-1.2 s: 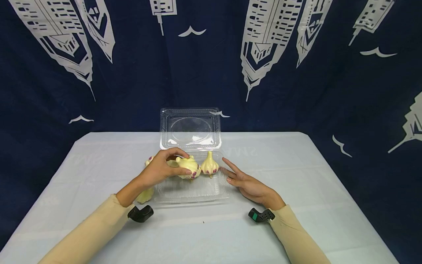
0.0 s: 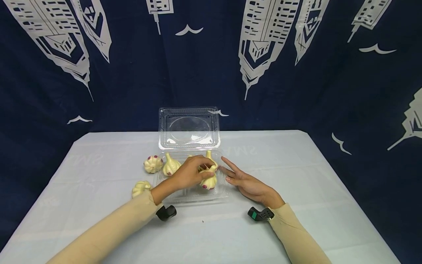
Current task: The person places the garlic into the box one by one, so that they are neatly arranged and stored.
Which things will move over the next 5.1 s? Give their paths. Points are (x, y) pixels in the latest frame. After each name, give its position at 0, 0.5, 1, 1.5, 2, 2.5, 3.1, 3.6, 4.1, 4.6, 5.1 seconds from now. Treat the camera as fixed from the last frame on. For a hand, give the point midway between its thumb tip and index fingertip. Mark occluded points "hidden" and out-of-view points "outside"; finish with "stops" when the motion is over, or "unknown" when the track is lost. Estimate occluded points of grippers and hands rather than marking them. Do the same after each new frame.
garlic bulb: (153, 164) (153, 164) (153, 164) (153, 164) (153, 164) (153, 164) (153, 164) (153, 164) (150, 164) (143, 159) (143, 158)
left hand: (219, 171) (221, 170) (222, 170) (218, 166) (198, 158) (173, 155) (154, 151) (158, 154) (156, 154) (150, 149) (151, 148)

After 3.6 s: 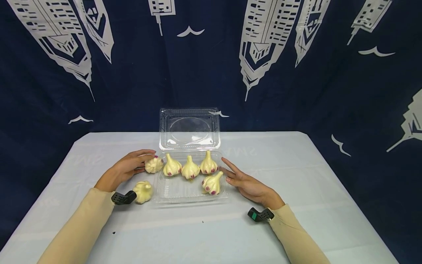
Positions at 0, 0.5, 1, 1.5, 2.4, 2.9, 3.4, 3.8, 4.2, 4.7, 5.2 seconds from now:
garlic bulb: (154, 164) (151, 164) (144, 158) (145, 157) (161, 161) (172, 167) (182, 178) (187, 182) (190, 187) (193, 188) (194, 188)
left hand: (159, 154) (157, 154) (151, 149) (152, 148) (170, 155) (180, 160) (192, 173) (197, 179) (200, 184) stops

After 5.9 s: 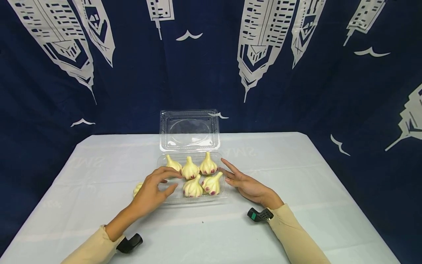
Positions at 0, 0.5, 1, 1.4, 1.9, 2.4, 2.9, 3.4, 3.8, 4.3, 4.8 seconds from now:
garlic bulb: (138, 190) (138, 190) (138, 190) (138, 190) (143, 192) (142, 190) (139, 182) (146, 175) (153, 173) (167, 177) (171, 183)
left hand: (184, 182) (161, 187) (148, 187) (150, 187) (154, 188) (153, 186) (151, 177) (157, 170) (163, 168) (172, 172) (177, 180)

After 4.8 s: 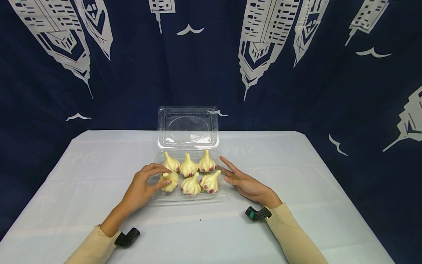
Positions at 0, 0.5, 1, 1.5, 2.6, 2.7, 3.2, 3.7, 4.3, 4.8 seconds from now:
clear plastic clamshell box: (188, 154) (188, 154) (188, 154) (188, 154) (188, 152) (188, 152) (187, 164) (187, 172) stops
left hand: (175, 178) (176, 179) (168, 165) (159, 135) (160, 132) (158, 131) (153, 143) (153, 173) (157, 192) (156, 193)
right hand: (226, 168) (226, 168) (230, 160) (227, 136) (225, 130) (226, 128) (232, 138) (234, 168) (232, 186) (230, 188)

